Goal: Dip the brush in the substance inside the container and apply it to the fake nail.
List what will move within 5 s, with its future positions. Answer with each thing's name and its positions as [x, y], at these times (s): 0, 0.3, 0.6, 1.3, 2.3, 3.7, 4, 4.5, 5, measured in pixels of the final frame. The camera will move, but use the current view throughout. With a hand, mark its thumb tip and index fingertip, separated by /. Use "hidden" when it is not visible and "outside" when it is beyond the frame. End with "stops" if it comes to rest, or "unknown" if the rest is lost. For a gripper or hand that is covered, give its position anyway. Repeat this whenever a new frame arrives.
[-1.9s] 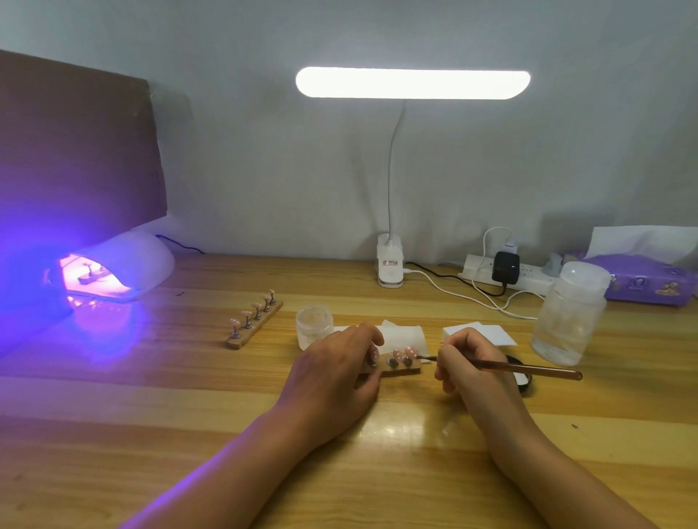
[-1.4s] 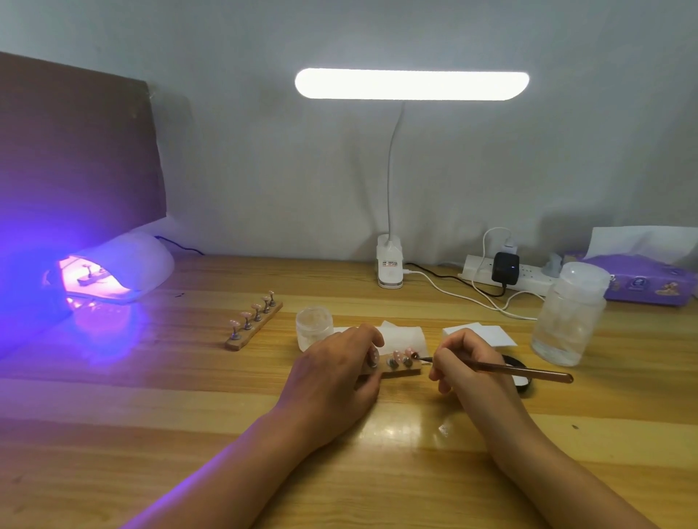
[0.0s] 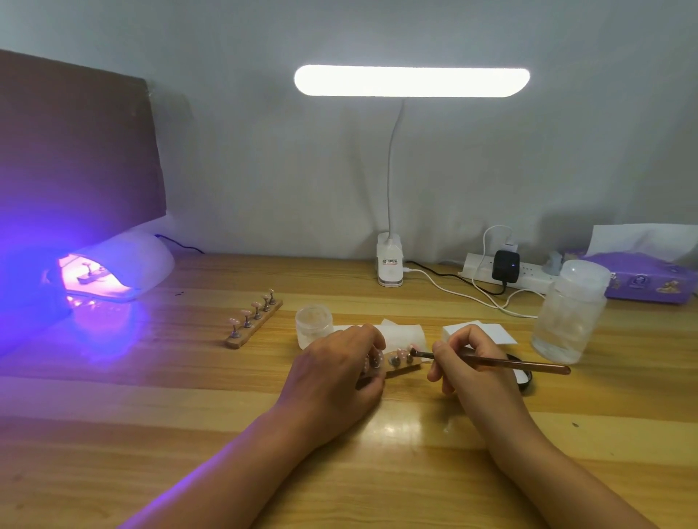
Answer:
thin copper-handled nail brush: [491, 362] [499, 360] [500, 357] [502, 359] [500, 360] [502, 370] [488, 370] [501, 371] [483, 375]
right hand: [435, 340]/[443, 355] [440, 342]/[446, 354] [442, 331]/[443, 347] [442, 343]/[448, 358] [442, 346]/[447, 357] [433, 350]/[436, 353] [426, 343]/[432, 347] [433, 352]/[436, 351] [418, 351]/[428, 349]

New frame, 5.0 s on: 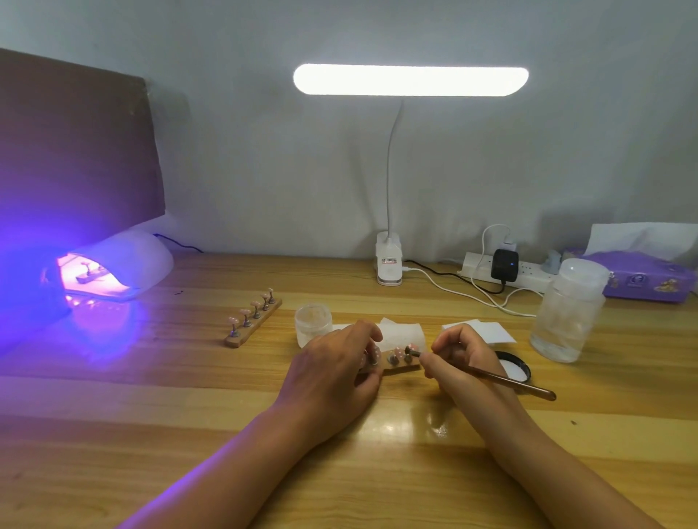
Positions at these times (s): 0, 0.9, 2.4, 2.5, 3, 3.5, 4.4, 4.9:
thin copper-handled nail brush: [482, 373] [486, 371] [497, 367] [502, 366] [494, 369] [484, 383] [462, 392] [458, 390]
left hand: [380, 374]/[380, 342] [383, 371]/[381, 340] [381, 370]/[380, 340] [383, 371]/[382, 341] [383, 374]/[380, 343] [382, 360]/[380, 328] [393, 372]/[391, 337] [394, 375]/[390, 338]
right hand: [417, 350]/[427, 347] [422, 351]/[429, 349] [433, 348]/[436, 349] [435, 348]/[438, 348] [431, 349]/[434, 347] [442, 337]/[443, 330] [416, 358]/[427, 339] [415, 358]/[428, 338]

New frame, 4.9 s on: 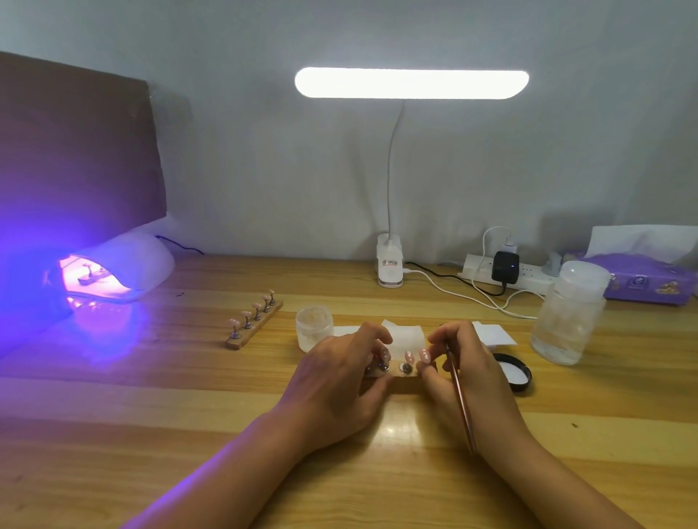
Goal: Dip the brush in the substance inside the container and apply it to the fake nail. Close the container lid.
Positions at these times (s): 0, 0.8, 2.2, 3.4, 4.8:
thin copper-handled nail brush: [459, 393] [474, 367] [487, 383] [491, 384] [486, 391]
small translucent gel jar: [315, 328] [315, 328] [392, 350] [399, 366] [415, 375]
black round jar lid: [511, 373] hidden [444, 343] [424, 354] [440, 381]
left hand: [395, 378]/[390, 341] [390, 370]/[383, 332] [413, 374]/[392, 320] [421, 394]/[405, 329] [434, 396]/[425, 331]
right hand: [415, 360]/[428, 340] [441, 349]/[457, 320] [430, 375]/[457, 321] [429, 384]/[428, 334] [437, 352]/[450, 341]

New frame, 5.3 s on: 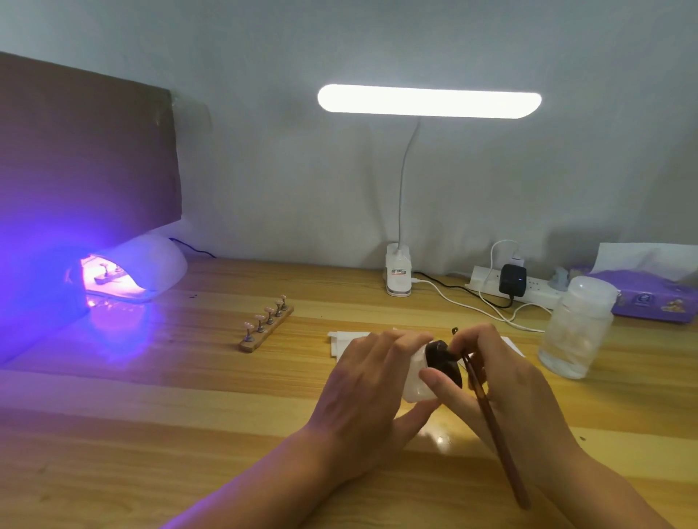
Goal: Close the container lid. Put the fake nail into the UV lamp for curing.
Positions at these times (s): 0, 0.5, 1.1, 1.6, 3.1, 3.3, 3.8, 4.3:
thin copper-handled nail brush: [487, 412] [534, 382] [543, 337] [487, 341] [478, 389] [477, 391] [477, 391] hidden
small translucent gel jar: [420, 376] [393, 340] [329, 338] [331, 335] [336, 340] [333, 340] stops
black round jar lid: [444, 365] [409, 330] [331, 319] [332, 316] [335, 322] stops
wooden stand with fake nails: [392, 379] [392, 379] [392, 379] [392, 379] [392, 379] [392, 379] [385, 376] [461, 357]
left hand: [442, 397]/[427, 332] [420, 362]/[396, 303] [346, 337]/[313, 304] [347, 338]/[317, 303] [351, 340]/[319, 307] [349, 332]/[317, 304] [347, 331]/[321, 310] [405, 343]/[432, 354]
right hand: [427, 376]/[451, 351] [472, 321]/[457, 338] [522, 333]/[501, 313] [479, 357]/[478, 326] [386, 401]/[427, 351] [356, 392]/[433, 340] [334, 368]/[445, 334] [406, 364]/[529, 318]

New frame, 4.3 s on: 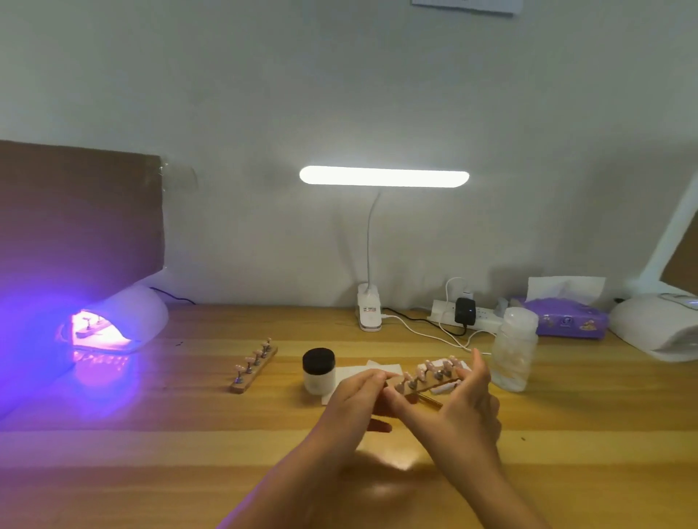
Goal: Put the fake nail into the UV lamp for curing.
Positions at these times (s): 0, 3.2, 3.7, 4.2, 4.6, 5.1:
wooden stand with fake nails: [425, 381] hidden outside stops
left hand: [379, 372]/[401, 379] [621, 362]/[633, 366] [620, 364]/[635, 367] [610, 369]/[631, 374] [622, 373]/[634, 372] [598, 351]/[609, 351]

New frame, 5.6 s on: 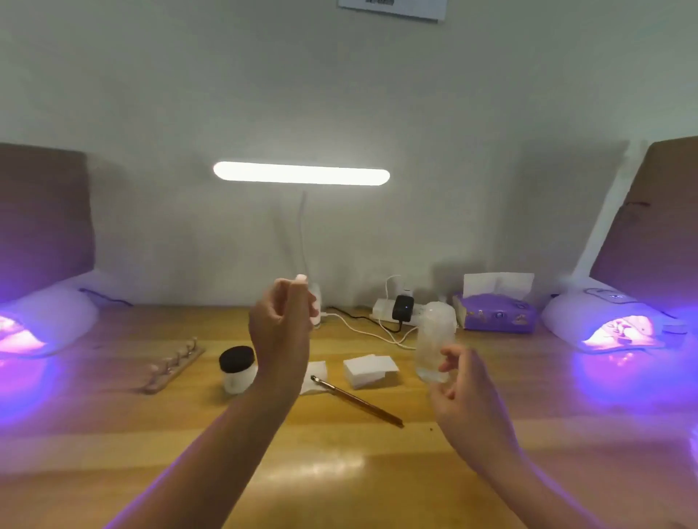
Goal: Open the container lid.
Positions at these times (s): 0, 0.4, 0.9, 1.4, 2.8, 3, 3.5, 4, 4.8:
thin copper-handled nail brush: [357, 400] [344, 395] [344, 394] [351, 383] [348, 373] [341, 382] [354, 385] stops
wooden stand with fake nails: [174, 369] [174, 369] [169, 373] [156, 337] [311, 408] [309, 406] stops
left hand: [299, 279]/[314, 300] [112, 315]/[104, 330] [180, 373]/[158, 358] [163, 335]/[144, 327] [284, 400]/[281, 379] [287, 401]/[284, 374] stops
right hand: [431, 383]/[440, 351] [339, 379]/[349, 379] [330, 389]/[333, 388] [337, 385]/[338, 382] [327, 370]/[343, 353] [300, 408]/[329, 366] [332, 400]/[340, 366] [327, 404]/[336, 367] [320, 405]/[335, 368]

